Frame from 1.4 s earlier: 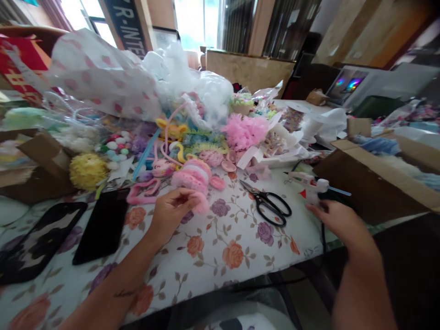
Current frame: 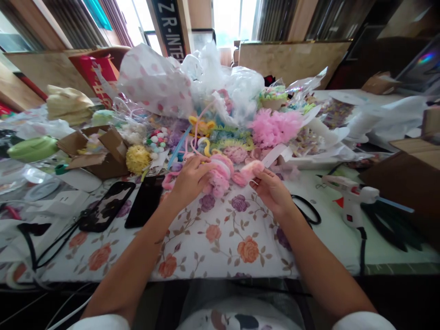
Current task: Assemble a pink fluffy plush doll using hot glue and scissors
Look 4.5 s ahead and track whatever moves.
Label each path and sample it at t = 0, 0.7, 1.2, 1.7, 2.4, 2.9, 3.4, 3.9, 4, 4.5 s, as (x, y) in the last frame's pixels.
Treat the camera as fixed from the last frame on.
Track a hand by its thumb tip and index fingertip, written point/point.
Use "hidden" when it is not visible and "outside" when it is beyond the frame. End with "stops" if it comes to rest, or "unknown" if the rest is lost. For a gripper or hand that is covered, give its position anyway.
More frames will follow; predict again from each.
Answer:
pink fluffy plush doll: (217, 174) (231, 197) (228, 199) (225, 198) (229, 197) (229, 198) (228, 200) (226, 201) (225, 201) (225, 196)
pink plush ear piece: (252, 171) (256, 172) (257, 190) (249, 185) (255, 181) (243, 186) (237, 186) (234, 188) (233, 189) (237, 182)
left hand: (212, 173)/(217, 169) (227, 208)/(235, 207) (226, 211)/(232, 208) (225, 210)/(231, 209) (229, 212)/(234, 207) (225, 210)/(229, 204) (225, 209)/(228, 202) (226, 209)/(228, 201) (226, 209)/(227, 196) (229, 207)/(226, 176)
right hand: (254, 169)/(255, 171) (261, 171)/(258, 175) (261, 191)/(250, 184) (254, 184)/(246, 183) (257, 181)/(258, 181) (245, 188)/(245, 187) (238, 190)/(241, 187) (235, 190)/(236, 189) (234, 190)/(235, 189) (235, 186)/(235, 189)

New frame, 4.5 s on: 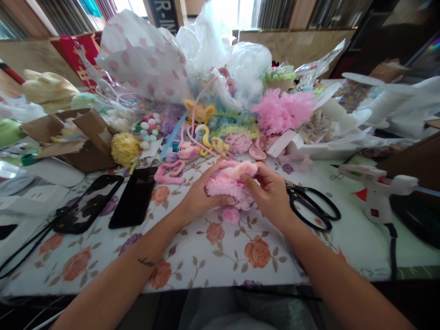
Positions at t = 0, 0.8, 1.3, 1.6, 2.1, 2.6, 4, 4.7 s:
pink plush ear piece: (244, 171) (235, 162) (241, 169) stops
right hand: (242, 175)/(241, 179) (229, 168)/(228, 170) (235, 175)/(234, 179) (234, 176)/(234, 178) (235, 177)/(236, 181) stops

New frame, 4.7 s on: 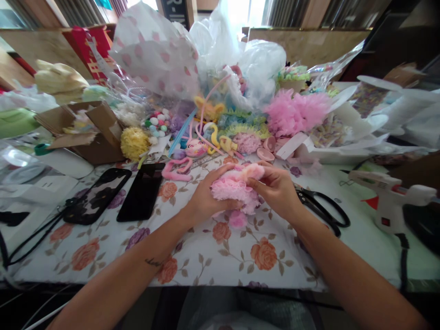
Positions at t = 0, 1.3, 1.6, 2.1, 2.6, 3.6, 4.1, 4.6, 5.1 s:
pink plush ear piece: (252, 172) (253, 173) (252, 173) (253, 174) (249, 178) (257, 200) stops
left hand: (243, 207)/(236, 166) (244, 208)/(236, 168) (243, 208)/(236, 168) (243, 208)/(236, 168) (242, 205)/(237, 168) (232, 211)/(231, 179) stops
right hand: (245, 179)/(243, 182) (245, 180)/(245, 184) (245, 180)/(246, 184) (245, 180)/(245, 185) (242, 183)/(240, 183) (252, 197)/(245, 198) stops

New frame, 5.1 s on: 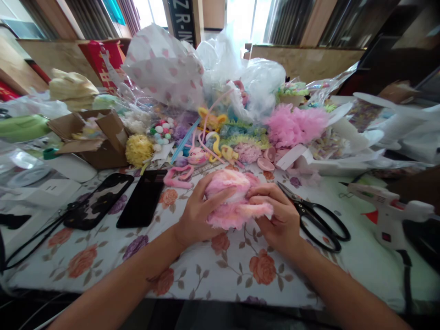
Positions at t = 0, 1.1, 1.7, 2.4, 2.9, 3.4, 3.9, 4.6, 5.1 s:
pink fluffy plush doll: (232, 199) (236, 200) (233, 202) (232, 203) (232, 202) (238, 203) (237, 204) (240, 188) (240, 188)
pink plush ear piece: (255, 210) (249, 181) (249, 171) (253, 179) (254, 175) (261, 175) (261, 180) (263, 165) (256, 167)
left hand: (234, 222)/(233, 190) (222, 189)/(232, 173) (227, 172)/(224, 176) (227, 167)/(238, 168) (226, 171)/(230, 166) (228, 176)/(235, 171) (227, 178)/(232, 176) (224, 169)/(225, 159) (236, 178)/(235, 166)
right hand: (251, 208)/(245, 208) (236, 214)/(240, 175) (244, 201)/(235, 189) (245, 215)/(240, 178) (244, 207)/(241, 177) (246, 211)/(242, 176) (245, 214)/(243, 183) (250, 187)/(247, 166) (257, 178)/(247, 167)

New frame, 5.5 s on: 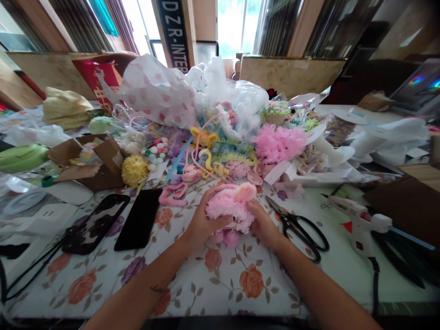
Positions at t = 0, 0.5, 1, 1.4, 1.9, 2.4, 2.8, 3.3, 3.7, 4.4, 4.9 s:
pink plush ear piece: (245, 192) (254, 202) (251, 202) (250, 201) (251, 199) (252, 198) (245, 192) (250, 196) (254, 202) (247, 193) (248, 194)
left hand: (233, 217)/(224, 189) (238, 229)/(224, 190) (238, 227)/(225, 194) (238, 228)/(225, 193) (233, 218)/(228, 191) (225, 203)/(226, 190) (220, 198)/(223, 192) (221, 205)/(220, 187) (223, 209)/(223, 189) (220, 198)/(224, 188) (221, 198)/(225, 188)
right hand: (245, 201)/(235, 190) (246, 205)/(245, 208) (242, 207)/(242, 208) (241, 206)/(241, 208) (240, 205)/(241, 207) (242, 204)/(243, 206) (241, 210)/(243, 194) (231, 225)/(234, 193) (230, 231)/(233, 193) (226, 222)/(232, 195) (229, 221)/(234, 198)

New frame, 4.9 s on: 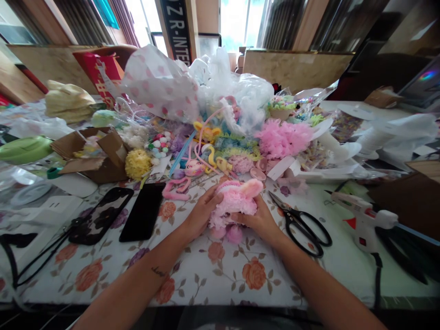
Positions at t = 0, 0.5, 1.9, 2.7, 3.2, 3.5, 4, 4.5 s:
pink fluffy plush doll: (232, 207) (234, 205) (225, 214) (223, 209) (223, 213) (223, 211) (240, 187) (242, 189)
pink plush ear piece: (252, 188) (255, 199) (241, 190) (242, 198) (239, 199) (235, 198) (252, 200) (258, 202)
left hand: (225, 192)/(229, 182) (222, 198)/(225, 180) (217, 189)/(214, 193) (212, 188)/(211, 193) (218, 186)/(214, 194) (212, 184)/(212, 191) (232, 165)/(228, 173) (233, 165)/(232, 172)
right hand: (232, 215)/(237, 192) (230, 223)/(243, 185) (228, 218)/(231, 196) (252, 189)/(243, 188) (228, 189)/(228, 187) (227, 184)/(228, 188) (247, 171)/(248, 177) (251, 171)/(252, 176)

